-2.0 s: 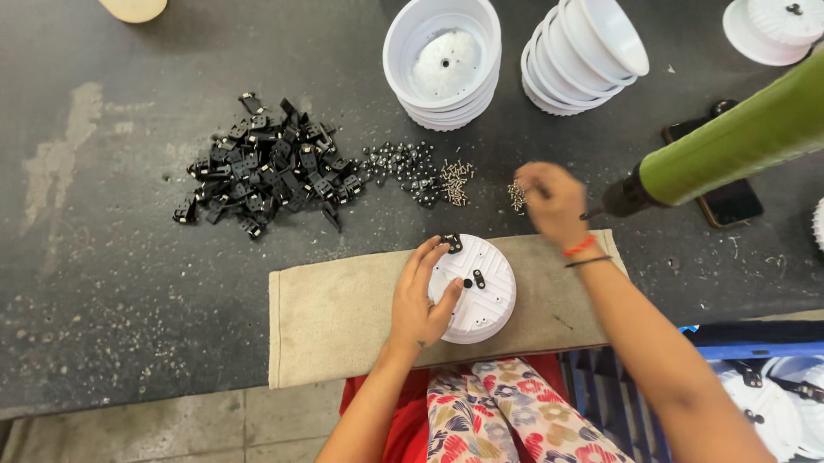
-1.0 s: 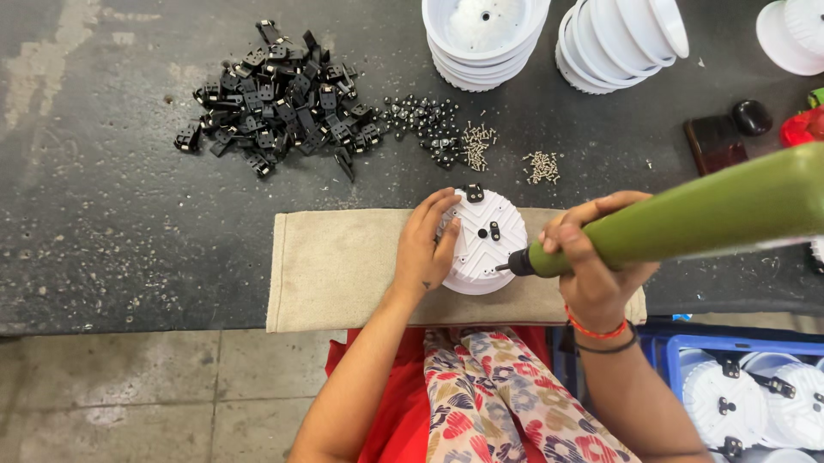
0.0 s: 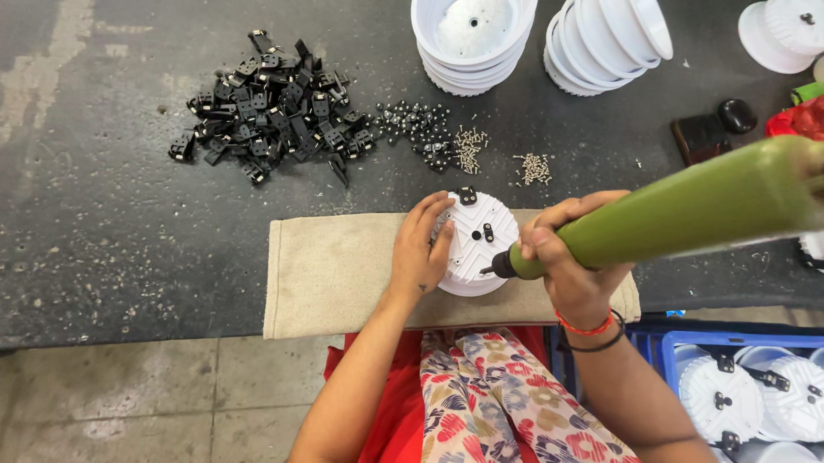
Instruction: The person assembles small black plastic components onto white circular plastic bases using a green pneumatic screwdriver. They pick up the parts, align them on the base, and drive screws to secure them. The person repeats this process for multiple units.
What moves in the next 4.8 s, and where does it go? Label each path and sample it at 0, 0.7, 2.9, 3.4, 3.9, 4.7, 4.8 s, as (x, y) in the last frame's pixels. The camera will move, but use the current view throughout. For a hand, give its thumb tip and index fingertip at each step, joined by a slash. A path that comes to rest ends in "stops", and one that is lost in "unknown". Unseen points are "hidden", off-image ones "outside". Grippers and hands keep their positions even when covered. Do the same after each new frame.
green pneumatic screwdriver: (657, 219) (645, 224) hidden hidden outside stops
left hand: (447, 225)/(449, 201) (447, 226)/(450, 204) (405, 317)/(381, 294) (407, 307)/(383, 285) (405, 286)/(383, 263) (401, 265)/(383, 246) (401, 263)/(383, 245)

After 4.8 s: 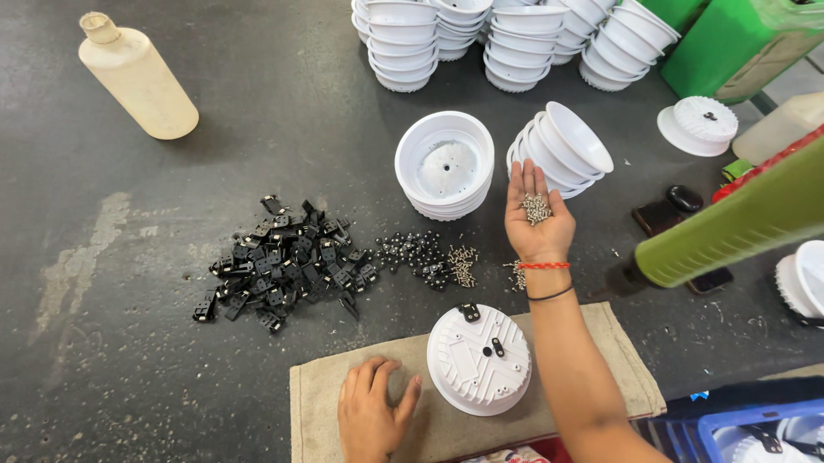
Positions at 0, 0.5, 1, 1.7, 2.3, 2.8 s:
handful of silver screws: (536, 208) (544, 227) (567, 260) (549, 263) (531, 271) (531, 271)
left hand: (417, 380)/(396, 364) (415, 377)/(395, 363) (412, 378)/(392, 364) (408, 380)/(390, 366) (407, 381)/(388, 366) (392, 366)/(377, 343)
right hand: (556, 190)/(536, 166) (562, 207)/(545, 186) (581, 231)/(570, 239) (599, 235)/(553, 228) (596, 244)/(556, 224) (612, 230)/(557, 214)

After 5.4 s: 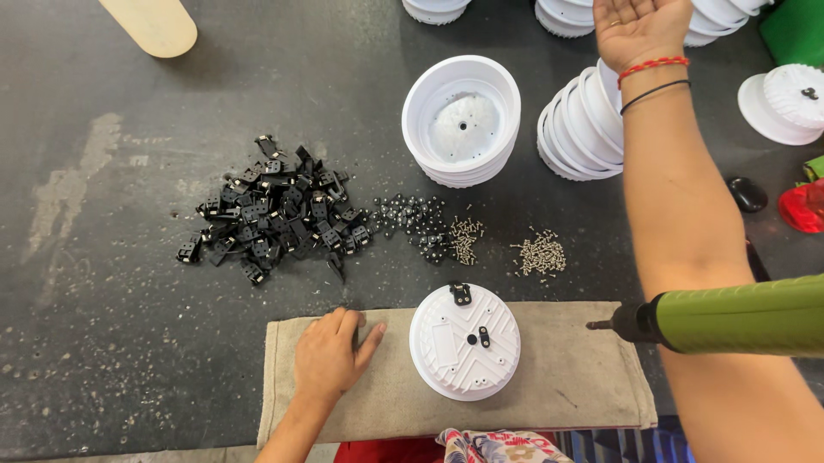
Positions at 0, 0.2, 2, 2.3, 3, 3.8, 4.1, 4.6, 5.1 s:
handful of silver screws: hidden hidden hidden hidden (711, 83) (588, 253) (584, 240) (544, 250) (544, 250)
left hand: (382, 328)/(359, 327) (382, 326)/(359, 326) (380, 334)/(356, 334) (382, 328)/(357, 328) (381, 317)/(357, 316) (452, 254)/(460, 248) outside outside outside

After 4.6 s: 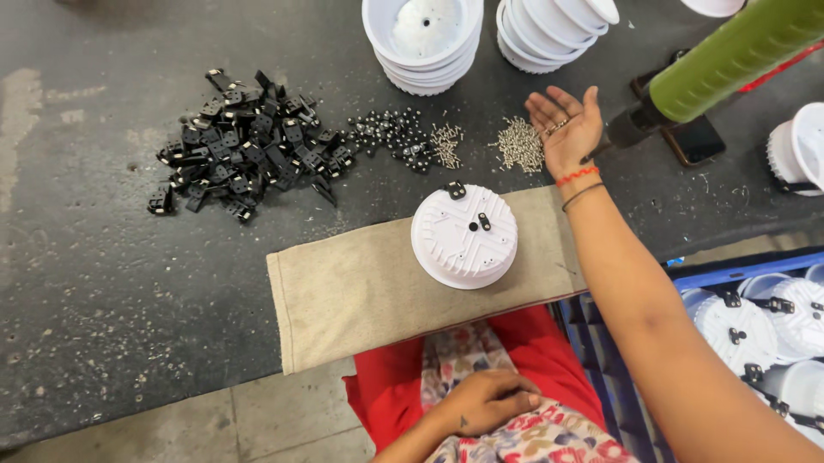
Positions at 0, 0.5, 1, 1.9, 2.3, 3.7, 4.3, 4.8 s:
left hand: (534, 403)/(533, 397) (532, 411)/(525, 380) (563, 392)/(543, 380) (483, 330)/(484, 331) (484, 325)/(484, 324) (503, 349)/(498, 343) (509, 348)/(503, 335) (479, 342)/(496, 302)
right hand: (596, 86)/(547, 88) (628, 96)/(581, 98) (688, 102)/(660, 97) (596, 128)/(584, 125) (590, 125)/(582, 121) (614, 133)/(611, 128) (619, 110)/(617, 103) (604, 207)/(529, 216)

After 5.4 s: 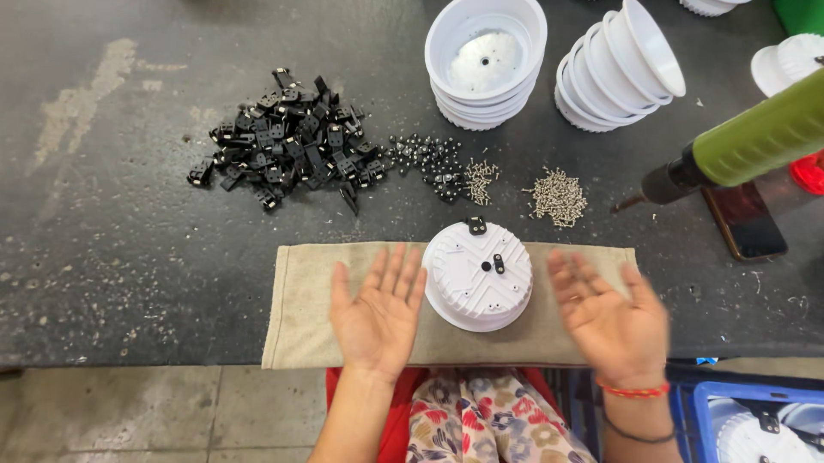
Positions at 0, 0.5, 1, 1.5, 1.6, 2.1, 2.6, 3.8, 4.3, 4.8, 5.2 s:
green pneumatic screwdriver: (760, 135) (760, 135) (724, 180) (734, 173) (735, 167) (716, 189) stops
white circular plastic base: (476, 275) (476, 275) (468, 281) (456, 279) (456, 279) (456, 279) (456, 279) (456, 279) (456, 279) (451, 268) (451, 263)
black plastic hinge clip: (349, 198) (349, 198) (349, 198) (333, 200) (338, 201) (348, 203) (499, 310) (476, 366) (481, 355) (470, 310) (470, 314)
left hand: (333, 263)/(390, 242) (441, 234)/(431, 190) (476, 332)/(472, 256) (355, 194)/(327, 179) (360, 200)/(335, 177) (353, 214)/(344, 194) (482, 335)/(476, 311) (474, 385)/(480, 361) (485, 376)/(471, 355) (478, 327)/(455, 276) (479, 329)/(462, 269)
right hand: (629, 263)/(574, 256) outside/(800, 151) (733, 158)/(742, 111) (681, 185)/(707, 147) (672, 191)/(688, 152) (674, 246)/(656, 206) (498, 321)/(487, 309) (500, 378)/(494, 358) (487, 376)/(494, 358) (474, 346)/(486, 333) (474, 359)/(484, 347)

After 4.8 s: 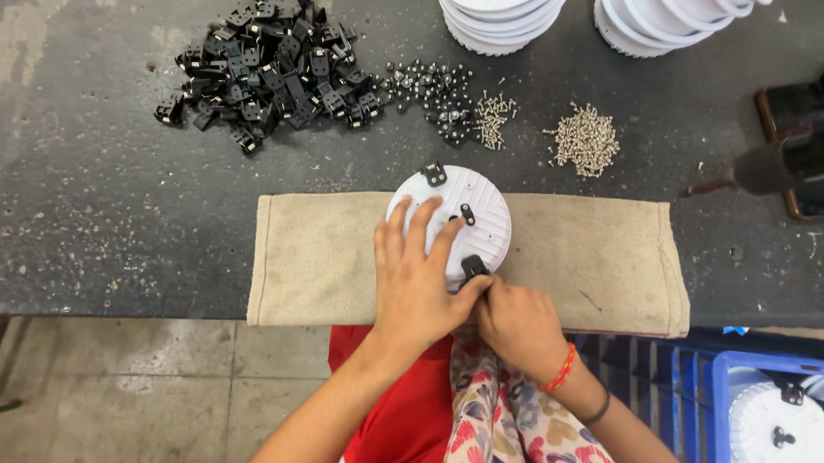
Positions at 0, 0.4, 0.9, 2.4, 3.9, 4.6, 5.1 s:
left hand: (482, 285)/(459, 229) (483, 287)/(467, 223) (478, 289)/(466, 253) (493, 281)/(469, 259) (486, 284)/(461, 262) (492, 280)/(468, 260) (496, 281)/(472, 255)
right hand: (479, 300)/(492, 288) (478, 313)/(489, 302) (467, 346)/(493, 335) (501, 266)/(499, 251) (618, 174)/(620, 167) (624, 174)/(624, 166) (544, 216)/(541, 209)

